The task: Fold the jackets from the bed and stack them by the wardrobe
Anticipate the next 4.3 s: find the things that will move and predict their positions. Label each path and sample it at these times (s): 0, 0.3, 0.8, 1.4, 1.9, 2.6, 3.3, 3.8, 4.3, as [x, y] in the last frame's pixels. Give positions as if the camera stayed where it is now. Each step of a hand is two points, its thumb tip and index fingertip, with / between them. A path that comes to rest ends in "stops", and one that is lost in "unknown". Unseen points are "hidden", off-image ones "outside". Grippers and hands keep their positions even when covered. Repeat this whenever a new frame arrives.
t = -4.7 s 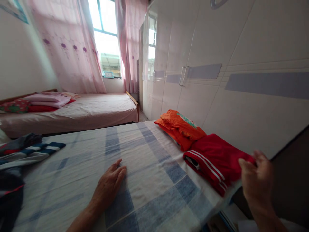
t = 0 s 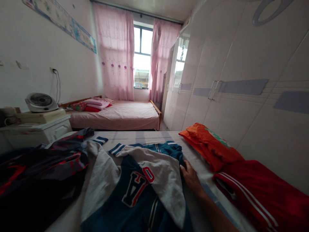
teal varsity jacket with grey sleeves: [138, 187] [138, 188] [145, 199] [159, 200] [158, 191] [148, 185] [151, 195] [145, 179] [144, 155]
right hand: [182, 165]/[180, 161] [181, 162]/[181, 155] [159, 165]/[157, 165] [211, 158]/[212, 148] [139, 167]/[136, 164] [175, 145]/[166, 140] [165, 160]/[164, 165] [200, 164]/[191, 156] [191, 124]/[187, 121]

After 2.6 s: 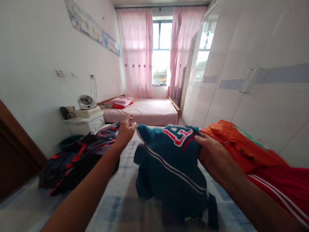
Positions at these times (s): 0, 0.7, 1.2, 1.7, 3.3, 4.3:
teal varsity jacket with grey sleeves: [171, 168] [172, 179] [169, 162] [170, 145] [167, 160] [162, 163]
left hand: [137, 124]/[135, 116] [143, 166]/[146, 167] [123, 150]/[127, 140] [128, 115]/[133, 108] [140, 174]/[142, 178] [117, 150]/[117, 147]
right hand: [196, 137]/[188, 133] [185, 152]/[184, 157] [222, 157]/[213, 150] [213, 119]/[210, 117] [199, 154]/[198, 155] [199, 148]/[197, 146]

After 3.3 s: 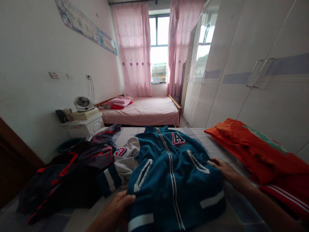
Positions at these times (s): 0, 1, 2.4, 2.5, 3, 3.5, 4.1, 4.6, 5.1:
teal varsity jacket with grey sleeves: [170, 171] [164, 174] [161, 183] [161, 183] [159, 167] [160, 164] [160, 164] [160, 165] [162, 169]
left hand: [137, 194]/[140, 196] [110, 162]/[111, 157] [108, 167]/[109, 160] [105, 156]/[106, 146] [82, 138]/[81, 136] [108, 149]/[108, 140] [145, 166]/[148, 159] [145, 166]/[147, 159] [145, 166]/[147, 162]
right hand: [207, 161]/[205, 162] [207, 154]/[204, 151] unknown

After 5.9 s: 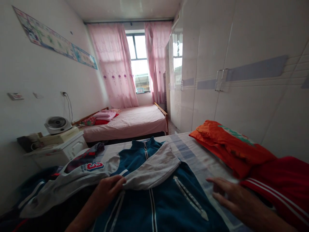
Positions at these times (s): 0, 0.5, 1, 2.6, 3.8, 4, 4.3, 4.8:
teal varsity jacket with grey sleeves: [152, 187] [149, 177] [150, 184] [153, 195] [155, 190] [155, 189] [151, 191] [147, 192]
left hand: [125, 181]/[127, 182] [124, 190]/[124, 178] [125, 167]/[126, 165] outside/[164, 217] [45, 188]/[33, 197] [36, 190]/[36, 193] [43, 169]/[44, 167] [151, 221]/[156, 210]
right hand: [216, 197]/[207, 184] [177, 167]/[174, 167] [178, 167]/[175, 168] [183, 167]/[180, 167] [173, 173]/[170, 164] stops

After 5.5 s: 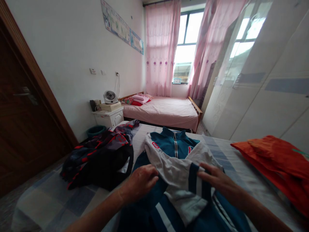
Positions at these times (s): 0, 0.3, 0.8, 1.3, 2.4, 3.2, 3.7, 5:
teal varsity jacket with grey sleeves: [176, 177] [177, 176] [175, 175] [173, 179] [176, 183] [177, 179] [177, 179] [176, 170]
left hand: [157, 179]/[160, 181] [171, 162]/[173, 159] unknown
right hand: [196, 170]/[196, 174] [180, 116]/[177, 118] [210, 173]/[200, 172] [210, 194]/[207, 197] [210, 188]/[207, 184] [220, 204]/[217, 198] [190, 205]/[183, 186] [204, 135]/[202, 133]

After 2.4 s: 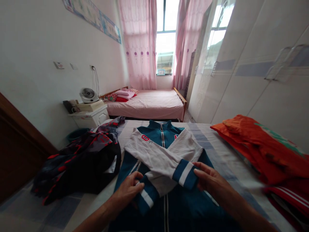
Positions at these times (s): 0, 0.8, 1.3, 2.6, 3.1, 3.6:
teal varsity jacket with grey sleeves: [164, 171] [164, 167] [164, 167] [163, 159] [168, 195] [173, 206]
left hand: [146, 181]/[145, 177] [153, 175]/[150, 173] [146, 154]/[146, 148] [144, 123]/[146, 121] [122, 214]/[134, 204] [147, 176]/[150, 167]
right hand: [192, 168]/[190, 165] [201, 180]/[199, 175] [177, 187]/[170, 171] [186, 122]/[185, 120] [229, 216]/[220, 207] [208, 167]/[199, 154]

